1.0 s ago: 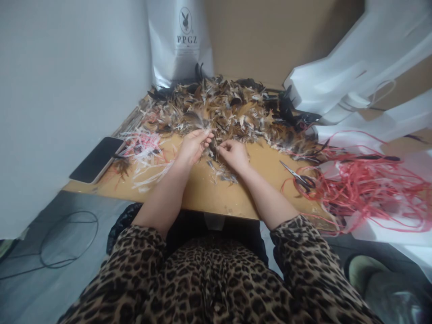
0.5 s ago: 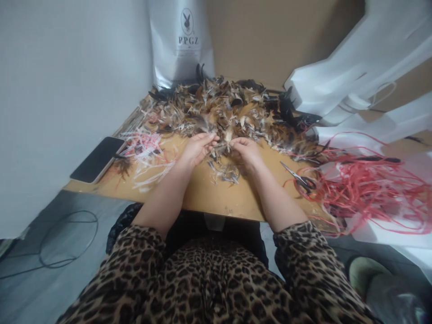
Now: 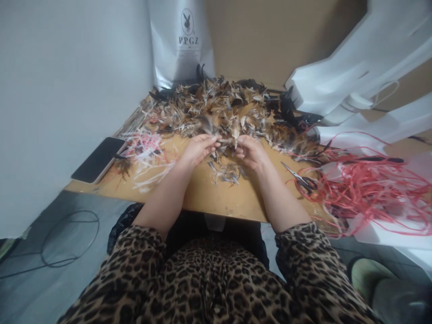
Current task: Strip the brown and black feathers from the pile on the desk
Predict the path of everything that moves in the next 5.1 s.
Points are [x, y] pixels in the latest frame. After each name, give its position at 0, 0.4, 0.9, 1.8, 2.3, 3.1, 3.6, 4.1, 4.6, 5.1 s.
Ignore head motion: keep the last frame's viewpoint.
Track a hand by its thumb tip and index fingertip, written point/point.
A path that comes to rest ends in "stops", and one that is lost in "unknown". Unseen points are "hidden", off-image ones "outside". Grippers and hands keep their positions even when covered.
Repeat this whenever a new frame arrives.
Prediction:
bunch of brown feathers: [210, 126] [216, 131] [212, 129] [212, 128] [216, 134] [221, 136] [220, 135] [209, 126] [211, 127] [219, 133]
light brown feather: [236, 132] [236, 132] [236, 132] [236, 134] [223, 138] hidden hidden hidden hidden hidden
small brown feather: hidden hidden hidden hidden hidden hidden hidden hidden [231, 152] [233, 141]
left hand: [218, 138]/[217, 139] [225, 145]/[224, 147] [221, 142]/[220, 142] [219, 141]/[219, 141] [222, 146]/[224, 146] [226, 150]/[227, 152] [228, 150]/[226, 153] [218, 138]/[216, 141] [218, 139]/[217, 141] [224, 147]/[225, 148]
right hand: [237, 140]/[240, 141] [238, 140]/[241, 142] [239, 141]/[242, 142] [238, 143]/[240, 144] [226, 146]/[228, 144] [229, 143]/[233, 146] [233, 140]/[236, 137] [242, 143]/[241, 146] [230, 153]/[234, 157] [236, 140]/[239, 143]

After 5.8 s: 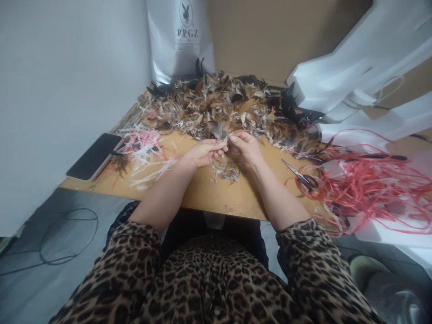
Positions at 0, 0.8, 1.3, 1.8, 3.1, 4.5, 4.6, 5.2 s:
bunch of brown feathers: [219, 131] [217, 130] [208, 121] [209, 123] [217, 130] [205, 120] [205, 120] [211, 124]
golden brown feather: hidden hidden hidden [226, 148] [233, 131] hidden hidden hidden
left hand: [226, 145]/[226, 147] [228, 144]/[228, 147] [218, 131]/[216, 135] [217, 133]/[217, 136] [225, 142]/[226, 143] [215, 131]/[213, 134] [214, 130]/[213, 133] [218, 135]/[217, 138]
right hand: [230, 138]/[231, 140] [226, 138]/[230, 141] [224, 151]/[225, 153] [228, 148]/[228, 150] [229, 137]/[232, 141] [231, 145]/[228, 144] [230, 146]/[226, 145] [233, 137]/[235, 140]

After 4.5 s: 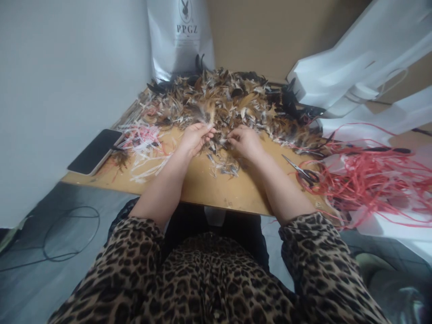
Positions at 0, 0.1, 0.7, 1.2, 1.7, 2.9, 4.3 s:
bunch of brown feathers: [205, 113] [205, 114] [210, 118] [216, 122] [219, 123] [207, 117] [218, 124]
light brown feather: hidden hidden [236, 120] [227, 123] [225, 125] hidden hidden
left hand: [214, 125]/[213, 128] [214, 124]/[213, 127] [217, 129]/[217, 132] [223, 135]/[224, 137] [224, 137]/[223, 140] [216, 127]/[215, 130] [226, 139]/[225, 143]
right hand: [231, 140]/[228, 139] [230, 141]/[226, 140] [233, 131]/[235, 134] [225, 130]/[226, 135] [223, 131]/[226, 135] [221, 140]/[222, 142] [222, 132]/[227, 136]

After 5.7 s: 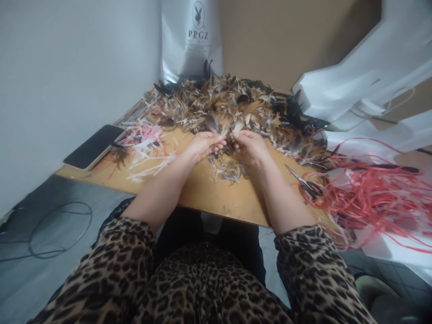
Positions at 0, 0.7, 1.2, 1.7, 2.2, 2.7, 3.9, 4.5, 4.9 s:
bunch of brown feathers: [218, 124] [220, 127] [223, 128] [222, 128] [222, 128] [223, 127] [209, 115] [217, 125] [221, 125]
left hand: [224, 137]/[224, 140] [226, 140]/[226, 144] [229, 141]/[228, 146] [229, 142]/[227, 147] [229, 142]/[227, 147] [229, 143]/[229, 147] [216, 126]/[217, 128] [225, 137]/[226, 140] [225, 138]/[225, 141]
right hand: [234, 134]/[234, 137] [226, 136]/[230, 138] [227, 137]/[233, 140] [228, 137]/[231, 141] [226, 136]/[230, 140] [225, 136]/[232, 141] [231, 136]/[230, 138] [228, 133]/[228, 134] [225, 135]/[228, 136]

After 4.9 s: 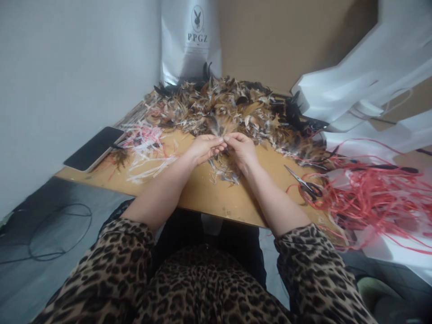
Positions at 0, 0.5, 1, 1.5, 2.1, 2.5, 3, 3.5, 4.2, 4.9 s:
bunch of brown feathers: [220, 127] [220, 127] [220, 127] [205, 116] [213, 124] [210, 121] [215, 125] [219, 126] [204, 116] [211, 122]
left hand: [225, 139]/[224, 143] [226, 140]/[224, 145] [226, 140]/[225, 145] [213, 127]/[214, 129] [220, 137]/[222, 138] [219, 134]/[221, 137] [224, 137]/[225, 139] [225, 139]/[224, 143] [212, 125]/[211, 129] [219, 132]/[218, 136]
right hand: [224, 137]/[227, 137] [226, 137]/[230, 138] [225, 135]/[228, 138] [227, 140]/[227, 138] [234, 134]/[231, 133] [234, 133]/[234, 133] [228, 133]/[230, 138] [226, 134]/[228, 138] [222, 144]/[224, 146] [231, 138]/[232, 138]

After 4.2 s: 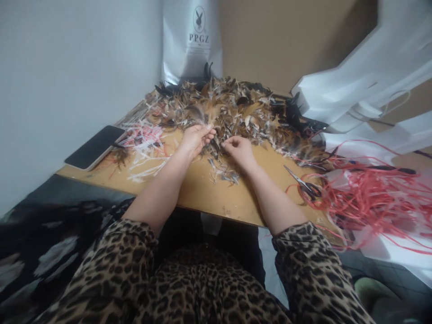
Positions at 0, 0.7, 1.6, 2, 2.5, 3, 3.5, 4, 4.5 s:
bunch of brown feathers: [205, 115] [212, 122] [219, 126] [221, 128] [210, 119] [211, 120] [214, 124] stops
dark gray-brown feather: hidden hidden hidden hidden hidden hidden [233, 133] [232, 135] [230, 141]
left hand: [213, 125]/[212, 128] [220, 132]/[218, 136] [226, 140]/[225, 145] [227, 142]/[226, 147] [218, 130]/[217, 134] [219, 131]/[218, 134] [222, 136]/[222, 138] [221, 133]/[221, 136] [225, 137]/[224, 139]
right hand: [223, 144]/[224, 146] [231, 138]/[233, 138] [226, 137]/[228, 138] [226, 136]/[231, 140] [230, 146]/[229, 147] [230, 148]/[229, 150] [235, 138]/[236, 138] [235, 140]/[238, 140] [232, 143]/[235, 143]

